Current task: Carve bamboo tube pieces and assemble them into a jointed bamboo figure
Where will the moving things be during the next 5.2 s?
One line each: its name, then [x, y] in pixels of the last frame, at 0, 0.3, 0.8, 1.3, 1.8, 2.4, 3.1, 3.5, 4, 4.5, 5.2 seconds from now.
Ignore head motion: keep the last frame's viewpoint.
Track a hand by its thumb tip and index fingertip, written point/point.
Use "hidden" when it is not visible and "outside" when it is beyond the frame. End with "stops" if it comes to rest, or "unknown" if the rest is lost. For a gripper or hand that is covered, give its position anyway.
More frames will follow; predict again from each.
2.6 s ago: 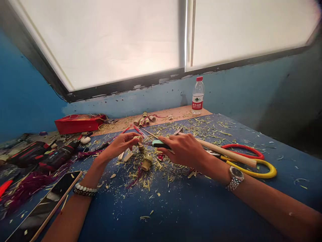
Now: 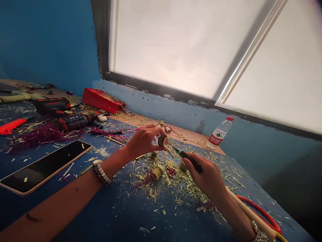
short bamboo tube piece: [164, 141] [163, 143] [163, 138] [168, 139] [166, 140] [167, 138] [167, 136] [181, 151] [187, 156] [176, 152] [173, 147]
green and black utility knife: [185, 157] [184, 158] [191, 151] [187, 156] [188, 156] [186, 154] [202, 143] [203, 147] [204, 152] [195, 153] [189, 161]
left hand: [167, 150]/[166, 138] [166, 151]/[167, 142] [168, 148]/[170, 133] [171, 149]/[170, 135] [170, 150]/[165, 137] [172, 147]/[163, 135] [174, 142]/[160, 135] [184, 161]/[177, 155] [181, 157]/[183, 148] [172, 154]/[166, 166] [174, 147]/[166, 159]
right hand: [185, 159]/[182, 155] [183, 161]/[181, 157] [190, 156]/[188, 159] [185, 161]/[181, 147] [185, 162]/[183, 146] [184, 160]/[181, 143] [197, 149]/[198, 137] [189, 154]/[186, 157] [194, 156]/[191, 161] [190, 157]/[186, 156] [186, 168]/[181, 147]

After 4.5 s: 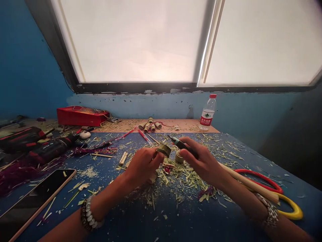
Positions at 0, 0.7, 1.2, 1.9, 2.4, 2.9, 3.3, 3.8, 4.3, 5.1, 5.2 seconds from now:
short bamboo tube piece: [164, 150] [159, 145] [159, 144] [158, 144] [159, 144] [158, 143] [159, 145] stops
green and black utility knife: [181, 145] [176, 156] [177, 154] [177, 155] [176, 154] [176, 156] [179, 157] [178, 155] [181, 152] [176, 156] [178, 154]
left hand: [161, 153]/[157, 168] [159, 146]/[155, 161] [162, 144]/[158, 160] [160, 143]/[157, 159] [161, 143]/[159, 159] [159, 142]/[156, 158] [159, 145]/[155, 160] stops
right hand: [176, 151]/[174, 151] [175, 164]/[166, 144] [174, 160]/[167, 144] [174, 162]/[167, 145] [173, 161]/[167, 146] [173, 163]/[166, 144] [176, 165]/[166, 145] [174, 162]/[166, 146] [176, 156]/[170, 145] [174, 162]/[165, 144] [174, 159]/[167, 143]

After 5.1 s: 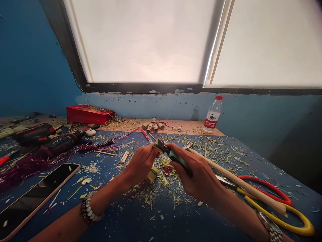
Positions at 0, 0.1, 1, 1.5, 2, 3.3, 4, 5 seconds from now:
right hand: [173, 164]/[165, 145] [173, 161]/[167, 144] [173, 163]/[165, 146] [175, 161]/[170, 136] [171, 163]/[164, 145] stops

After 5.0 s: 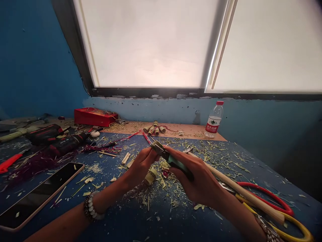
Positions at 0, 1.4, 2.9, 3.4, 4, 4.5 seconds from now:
green and black utility knife: [175, 162] [184, 148] [176, 158] stops
right hand: [173, 169]/[163, 148] [179, 153]/[175, 138] [170, 162]/[167, 148] [171, 165]/[165, 145] [170, 164]/[165, 150] [171, 164]/[169, 141]

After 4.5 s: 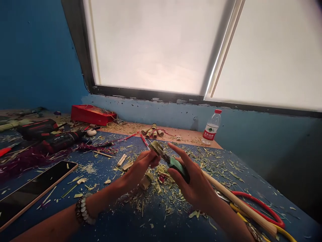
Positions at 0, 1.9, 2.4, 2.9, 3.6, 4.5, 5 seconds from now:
short bamboo tube piece: [156, 148] [159, 148] [165, 157] [158, 152] [158, 152] [160, 152] [161, 150]
green and black utility knife: [175, 164] [181, 156] [175, 163] stops
left hand: [159, 149]/[154, 163] [162, 149]/[155, 164] [164, 156]/[162, 169] [155, 151]/[153, 161] [153, 149]/[154, 156] [154, 150]/[155, 157] [156, 151]/[156, 164]
right hand: [169, 169]/[168, 145] [175, 159]/[171, 146] [170, 167]/[167, 165] [166, 172]/[162, 156] [166, 169]/[163, 153] [165, 168]/[164, 157] [166, 169]/[163, 157]

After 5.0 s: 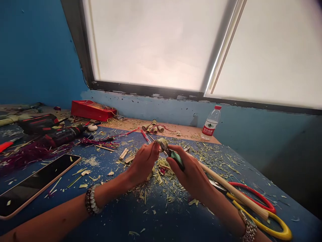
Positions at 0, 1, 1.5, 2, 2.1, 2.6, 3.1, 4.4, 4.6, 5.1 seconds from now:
short bamboo tube piece: [163, 144] [167, 147] [169, 146] [163, 142] [163, 142] [164, 141] [163, 143] [161, 144] [159, 143] [156, 137]
green and black utility knife: [175, 157] [181, 153] [182, 156] [178, 155] [178, 155] [179, 153] [178, 154] [177, 153] [174, 150] [181, 141]
left hand: [158, 144]/[158, 157] [161, 143]/[163, 153] [170, 155]/[173, 151] [165, 149]/[164, 148] [165, 150]/[164, 149] [164, 148]/[164, 147] [164, 151]/[164, 151] [162, 149]/[162, 150] [162, 147]/[160, 150] [156, 143]/[154, 145]
right hand: [168, 161]/[165, 150] [173, 154]/[170, 152] [176, 150]/[172, 152] [170, 158]/[169, 157] [171, 156]/[170, 156] [172, 156]/[171, 156] [178, 150]/[178, 150] [170, 152]/[170, 152] [166, 149]/[167, 150] [181, 140]/[179, 145]

